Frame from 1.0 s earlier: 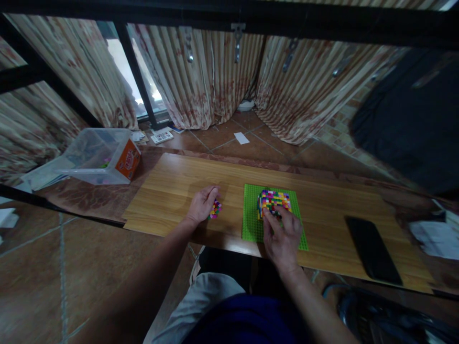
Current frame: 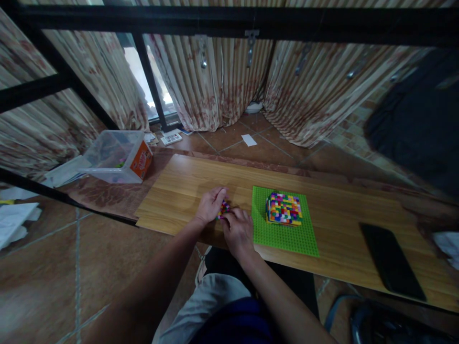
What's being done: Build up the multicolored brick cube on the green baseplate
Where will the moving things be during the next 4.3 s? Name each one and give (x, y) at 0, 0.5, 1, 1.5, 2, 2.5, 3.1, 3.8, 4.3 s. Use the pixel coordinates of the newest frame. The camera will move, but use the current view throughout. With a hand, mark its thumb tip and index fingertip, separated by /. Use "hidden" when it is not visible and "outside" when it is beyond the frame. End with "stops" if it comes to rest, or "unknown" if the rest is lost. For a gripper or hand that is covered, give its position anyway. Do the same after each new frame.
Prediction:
small magenta toy brick: (222, 217) (262, 232) (302, 221) (300, 219) (300, 222) (291, 222) hidden hidden hidden
small white toy brick: hidden hidden hidden hidden hidden hidden (226, 209) (232, 215) (236, 215)
right hand: (222, 219)/(221, 219) (266, 235)/(262, 233) (305, 224)/(302, 221) (302, 223)/(302, 221) (303, 224)/(299, 223) (292, 230)/(289, 224) (227, 214)/(227, 208) (231, 217)/(228, 216) (236, 215)/(230, 217)

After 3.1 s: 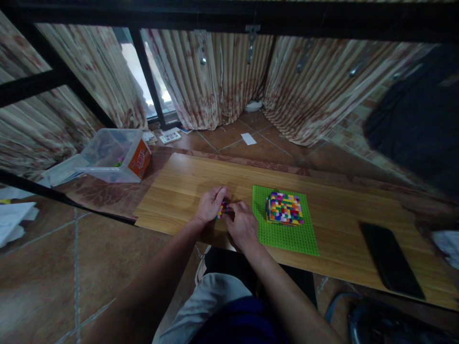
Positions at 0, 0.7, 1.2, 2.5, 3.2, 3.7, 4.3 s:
small white toy brick: (226, 208) (231, 214) (235, 214) (238, 211) (242, 212) (289, 234) (296, 217)
right hand: (226, 213)/(226, 208) (231, 217)/(227, 216) (236, 215)/(230, 217) (238, 211)/(233, 210) (244, 216)/(238, 211) (292, 237)/(289, 234) (299, 219)/(297, 218)

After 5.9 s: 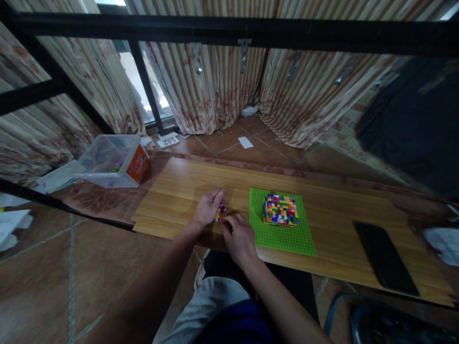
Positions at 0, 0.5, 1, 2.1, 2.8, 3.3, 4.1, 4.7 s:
small pink toy brick: (222, 220) (245, 233) (289, 221) (291, 220) hidden hidden hidden hidden
small pink toy brick: hidden hidden hidden hidden hidden (224, 209) (229, 215) (286, 223)
right hand: (224, 224)/(221, 223) (247, 236)/(242, 234) (293, 223)/(291, 222) (292, 229)/(289, 221) (253, 239)/(246, 233) (225, 215)/(223, 207) (231, 217)/(227, 221) (290, 230)/(283, 225)

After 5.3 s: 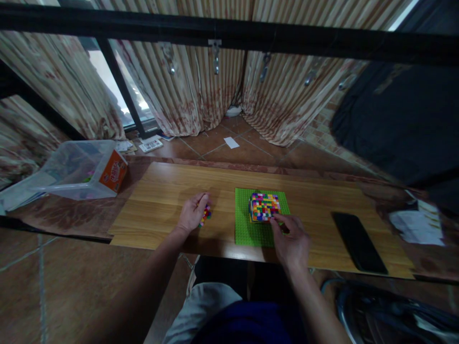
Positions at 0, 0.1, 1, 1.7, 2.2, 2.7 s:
small toy brick: hidden hidden hidden (210, 212) (238, 221) (272, 218)
left hand: (207, 196)/(212, 196) (208, 196)/(212, 197) (196, 193)/(203, 190) (198, 193)/(205, 191) stops
right hand: (273, 220)/(272, 217) (273, 220)/(272, 218) (273, 225)/(271, 218) (212, 214)/(208, 215) (241, 223)/(235, 224) (274, 221)/(269, 218)

